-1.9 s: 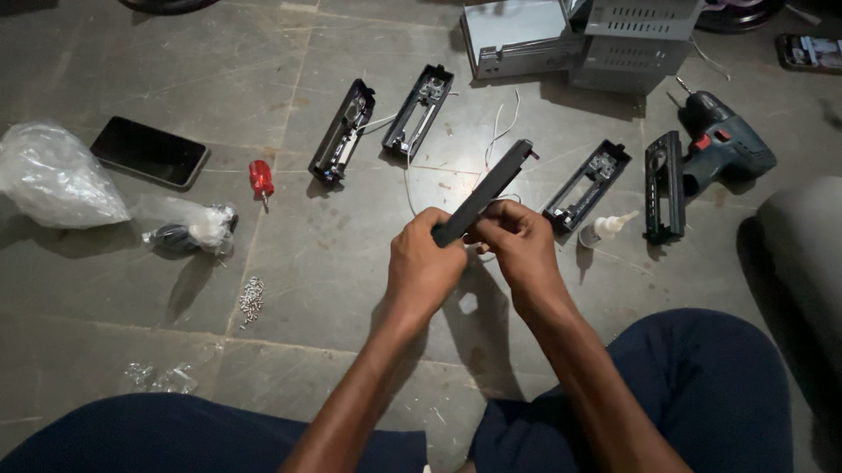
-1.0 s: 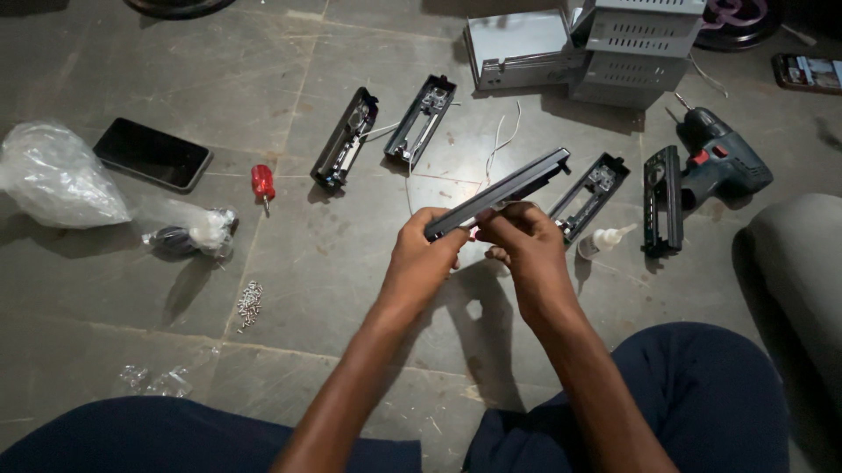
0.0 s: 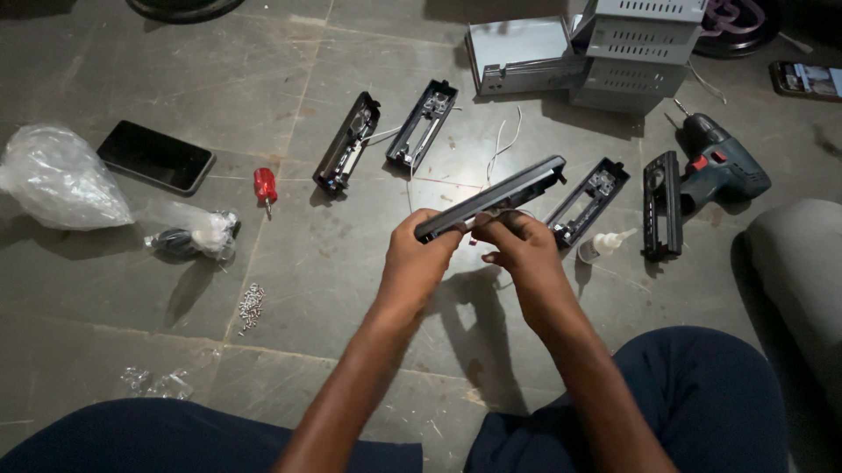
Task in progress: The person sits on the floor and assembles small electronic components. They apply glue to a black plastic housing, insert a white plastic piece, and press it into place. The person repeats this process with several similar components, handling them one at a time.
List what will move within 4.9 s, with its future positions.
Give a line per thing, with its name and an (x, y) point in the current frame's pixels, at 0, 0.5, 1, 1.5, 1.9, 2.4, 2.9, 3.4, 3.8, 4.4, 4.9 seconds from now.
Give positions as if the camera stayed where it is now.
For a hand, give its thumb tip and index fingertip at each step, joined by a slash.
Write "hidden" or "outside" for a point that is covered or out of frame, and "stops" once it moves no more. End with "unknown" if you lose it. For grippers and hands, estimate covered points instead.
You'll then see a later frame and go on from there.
black plastic housing: (492, 200) (494, 199) (490, 195) (483, 194) (471, 183) (489, 197) stops
left hand: (460, 227)/(456, 234) (458, 224)/(452, 227) (461, 223)/(457, 236) (454, 220)/(451, 240) (444, 220)/(444, 237) (462, 226)/(458, 235) (469, 231)/(456, 242) stops

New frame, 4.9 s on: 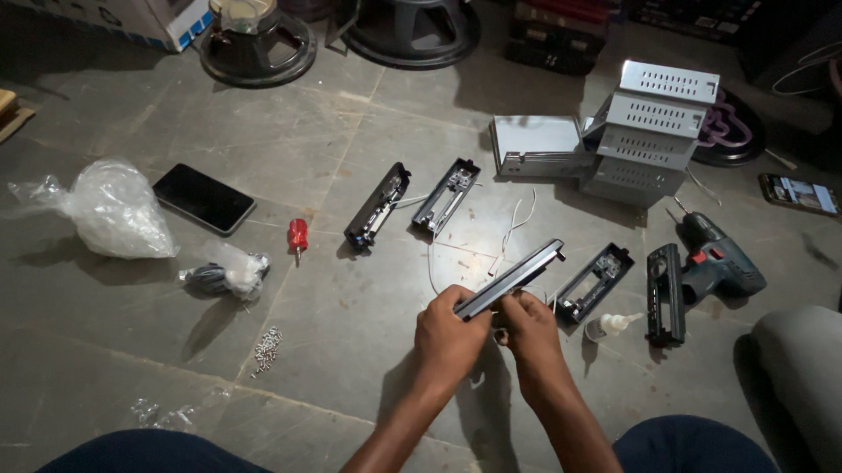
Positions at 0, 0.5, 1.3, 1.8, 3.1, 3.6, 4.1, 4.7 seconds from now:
black plastic housing: (510, 279) (513, 282) (511, 258) (506, 253) (392, 228) (393, 242) stops
black plastic housing: (595, 284) (595, 284) (595, 284) (595, 284) (581, 289) (516, 266) (451, 263) (454, 261)
left hand: (484, 305)/(474, 305) (486, 308)/(476, 311) (485, 279)/(495, 302) (470, 268)/(490, 284) (377, 248)/(379, 244) (411, 269)/(405, 270) (430, 261)/(450, 281) (438, 267)/(449, 283)
right hand: (503, 299)/(496, 309) (503, 297)/(497, 309) (511, 288)/(502, 294) (527, 281)/(522, 267) (543, 322)/(555, 305) (490, 312)/(491, 291) (508, 357)/(524, 335) (589, 329)/(603, 326)

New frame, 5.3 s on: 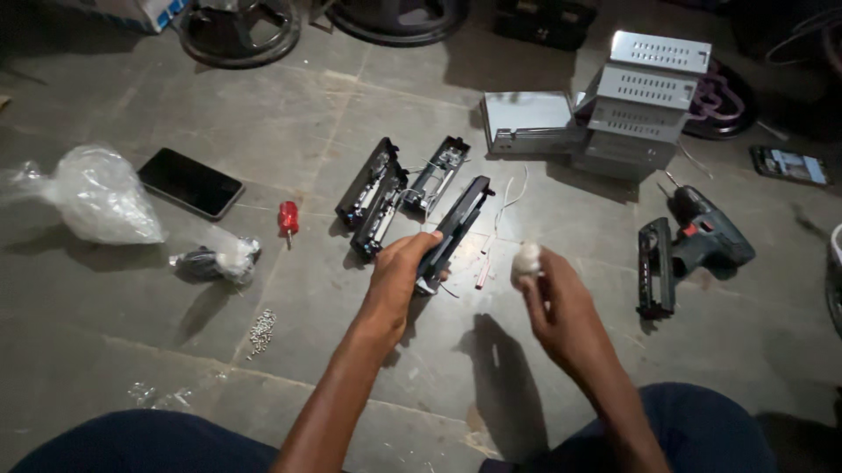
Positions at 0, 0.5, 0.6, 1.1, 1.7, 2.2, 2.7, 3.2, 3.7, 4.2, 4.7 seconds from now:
black plastic housing: (453, 233) (453, 230) (455, 232) (461, 235) (465, 240) (467, 242) stops
small white glue bottle: (528, 261) (507, 258) (507, 257) (502, 260) stops
left hand: (433, 234)/(441, 251) (433, 230)/(443, 247) (435, 231)/(443, 249) (438, 234)/(447, 253) (443, 240)/(454, 255) (447, 244)/(457, 253) (449, 244)/(459, 256) stops
right hand: (524, 279)/(527, 251) (523, 277)/(519, 247) (523, 276)/(518, 246) (520, 277)/(510, 250) (520, 277)/(509, 254) stops

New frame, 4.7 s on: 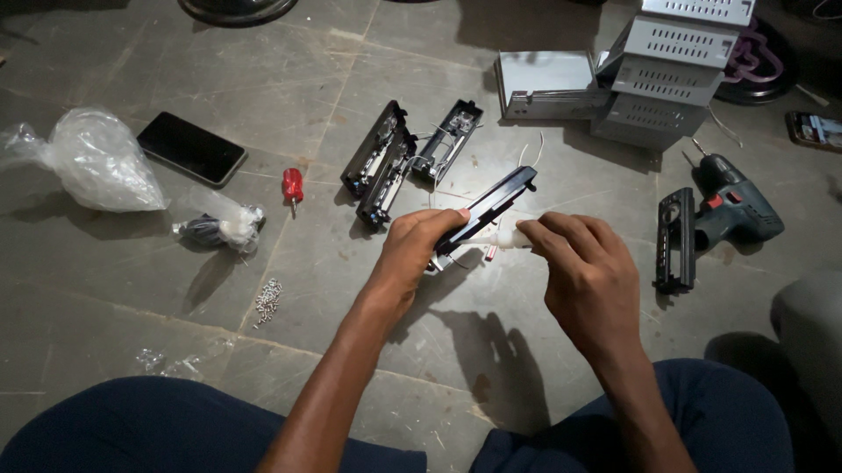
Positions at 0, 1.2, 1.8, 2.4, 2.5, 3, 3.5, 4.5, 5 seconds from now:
small white glue bottle: (513, 236) (527, 231) (524, 232) (541, 227) (542, 227) (552, 224) (604, 225) (601, 242) (601, 242)
left hand: (461, 215)/(470, 232) (459, 216)/(468, 231) (459, 216)/(470, 230) (456, 213)/(465, 231) (457, 213)/(465, 231) (458, 213)/(467, 231) (447, 206)/(452, 227) (448, 204)/(455, 225) (453, 210)/(462, 224)
right hand: (541, 245)/(526, 228) (553, 241)/(542, 221) (555, 242)/(540, 222) (563, 239)/(553, 215) (565, 237)/(553, 215) (573, 235)/(563, 212) (598, 242)/(607, 217) (537, 279)/(544, 277) (514, 278)/(495, 263)

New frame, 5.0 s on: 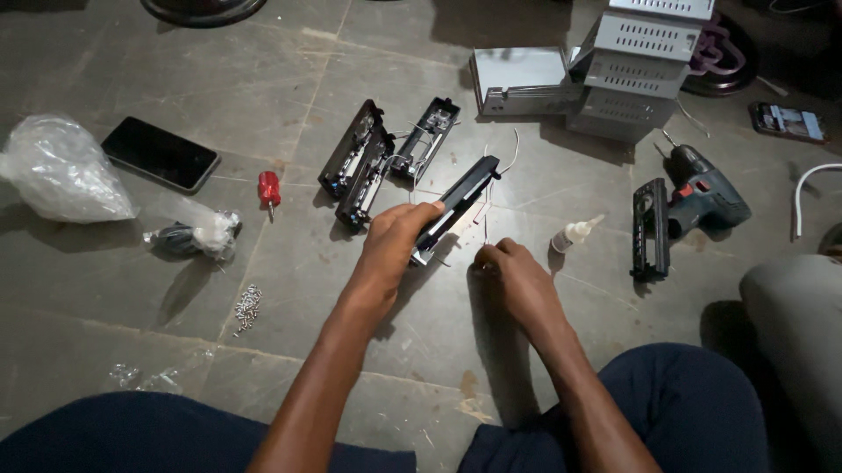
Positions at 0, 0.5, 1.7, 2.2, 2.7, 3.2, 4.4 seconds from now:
black plastic housing: (457, 206) (454, 208) (438, 194) (444, 200) (454, 207) (451, 204) (437, 197)
white and red plastic piece with wire: (484, 250) (494, 247) (523, 221) (507, 232) (502, 231) (509, 229) (524, 231)
left hand: (434, 205)/(443, 220) (433, 207)/(440, 223) (418, 194)/(427, 211) (426, 201)/(434, 217) (437, 209)/(444, 228) (436, 205)/(444, 224) (421, 199)/(431, 214)
right hand: (497, 272)/(477, 257) (503, 258)/(502, 234) (521, 235)/(514, 221) (514, 228)/(505, 224) (505, 234)/(506, 218) (510, 231)/(510, 217) (534, 235)/(518, 227)

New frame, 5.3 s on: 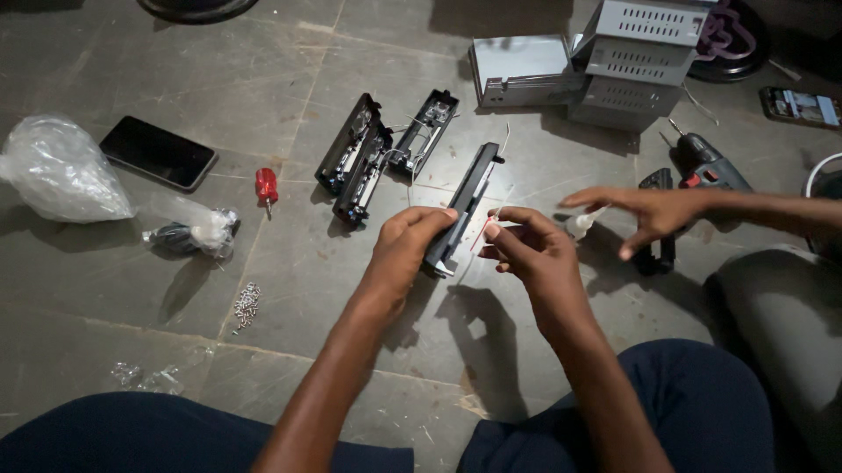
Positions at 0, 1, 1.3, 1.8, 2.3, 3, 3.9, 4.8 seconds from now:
black plastic housing: (463, 208) (471, 212) (471, 214) (476, 218) (477, 217) (480, 205) (482, 206) (485, 214)
left hand: (446, 213)/(457, 220) (454, 217)/(465, 228) (454, 219)/(467, 229) (458, 224)/(468, 231) (460, 223)/(469, 231) (475, 253)/(466, 217) (459, 252)/(463, 214) (458, 256)/(463, 221)
right hand: (493, 230)/(492, 217) (478, 231)/(480, 217) (476, 232)/(479, 218) (476, 235)/(479, 220) (474, 236)/(486, 218) (477, 233)/(493, 215) (502, 220)/(506, 195) (510, 229)/(506, 219)

